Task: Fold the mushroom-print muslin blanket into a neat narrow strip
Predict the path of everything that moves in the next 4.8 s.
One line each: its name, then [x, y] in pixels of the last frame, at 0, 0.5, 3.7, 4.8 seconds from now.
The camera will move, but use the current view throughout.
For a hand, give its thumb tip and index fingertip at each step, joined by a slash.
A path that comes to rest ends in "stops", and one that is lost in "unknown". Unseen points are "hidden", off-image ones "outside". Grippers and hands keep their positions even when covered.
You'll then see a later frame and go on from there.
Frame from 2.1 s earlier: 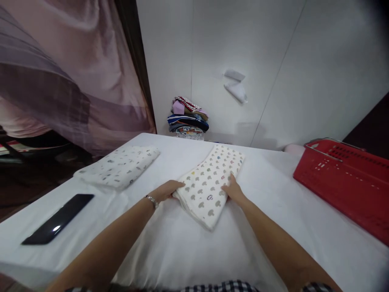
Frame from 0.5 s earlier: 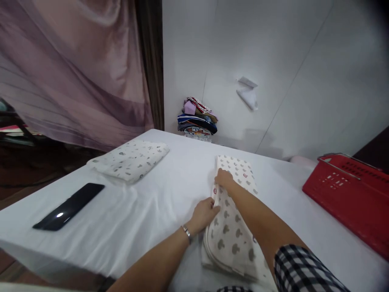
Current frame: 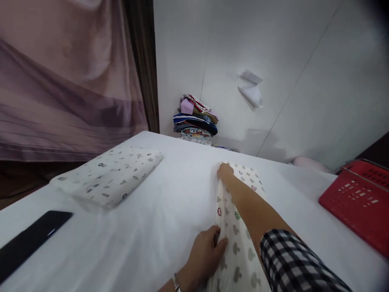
cream mushroom-print muslin blanket: [237, 223] [239, 220] [250, 218] [266, 219]
left hand: [224, 240]/[223, 239] [225, 241]/[223, 240] [227, 254]/[226, 245] unknown
right hand: [219, 173]/[221, 168] [227, 164]/[229, 158] unknown

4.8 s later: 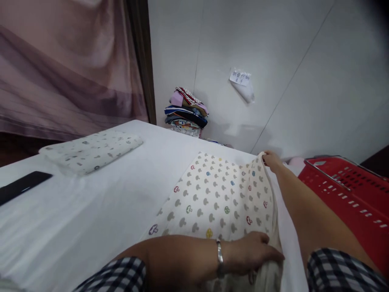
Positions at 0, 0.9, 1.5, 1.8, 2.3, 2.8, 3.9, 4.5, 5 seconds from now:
cream mushroom-print muslin blanket: [228, 207] [199, 197] [198, 197] [197, 197] [196, 202] [195, 204] [194, 212] stops
right hand: [261, 158]/[258, 155] [206, 151]/[204, 151] [205, 152]/[204, 152] [203, 152]/[203, 151] [192, 170]/[192, 168] [167, 239]/[166, 223] outside/[191, 279] [191, 234]/[199, 211] [210, 198]/[216, 190]

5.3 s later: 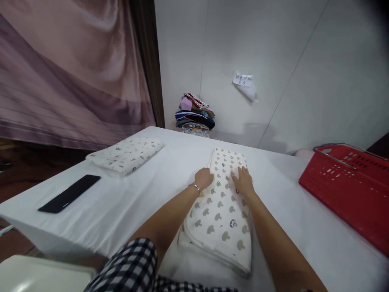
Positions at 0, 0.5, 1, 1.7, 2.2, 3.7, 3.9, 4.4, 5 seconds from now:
left hand: [212, 175]/[210, 175] [211, 171]/[209, 171] [212, 164]/[209, 166] [211, 161]/[209, 164] [212, 160]/[209, 161] [213, 155]/[211, 156] [213, 155]/[213, 154] [222, 156]/[219, 153] [203, 197]/[204, 188]
right hand: [233, 175]/[238, 168] [237, 176]/[239, 171] [234, 178]/[235, 174] [238, 174]/[241, 170] [238, 177]/[239, 173] [230, 169]/[233, 165] [231, 169]/[232, 163] [230, 169]/[231, 164] [222, 193]/[224, 184]

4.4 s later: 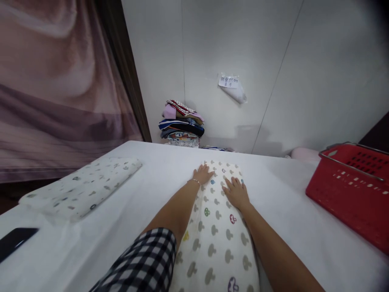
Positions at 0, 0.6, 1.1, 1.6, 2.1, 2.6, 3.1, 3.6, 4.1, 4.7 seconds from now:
cream mushroom-print muslin blanket: [219, 214] [219, 214] [221, 209] [220, 212] [221, 213] [222, 218] [221, 234] [217, 250] [217, 250] [216, 255]
left hand: [213, 172]/[210, 167] [188, 243]/[191, 225] [181, 260]/[177, 248] [176, 260]/[175, 261] [194, 220]/[191, 220] [191, 223]/[188, 222] [171, 278]/[172, 258] outside outside outside
right hand: [225, 187]/[226, 179] [216, 230]/[219, 212] outside/[200, 261] outside outside outside outside outside outside outside

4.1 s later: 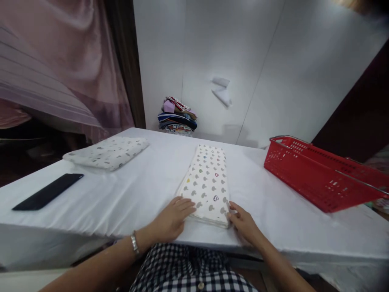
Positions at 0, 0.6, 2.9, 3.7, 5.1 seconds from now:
left hand: [182, 222]/[198, 211] [215, 223]/[224, 211] [203, 199]/[210, 188] [205, 198]/[207, 192] [195, 201]/[195, 190]
right hand: [229, 214]/[228, 203] [226, 213]/[229, 201] [221, 150]/[223, 151] [198, 149]/[199, 146] [204, 205]/[204, 196]

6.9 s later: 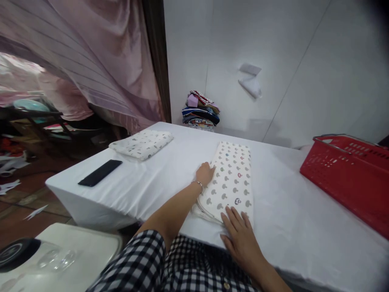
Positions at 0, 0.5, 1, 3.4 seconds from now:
left hand: [214, 168]/[209, 168] [212, 168]/[210, 169] [213, 166]/[210, 168] [216, 159]/[213, 159]

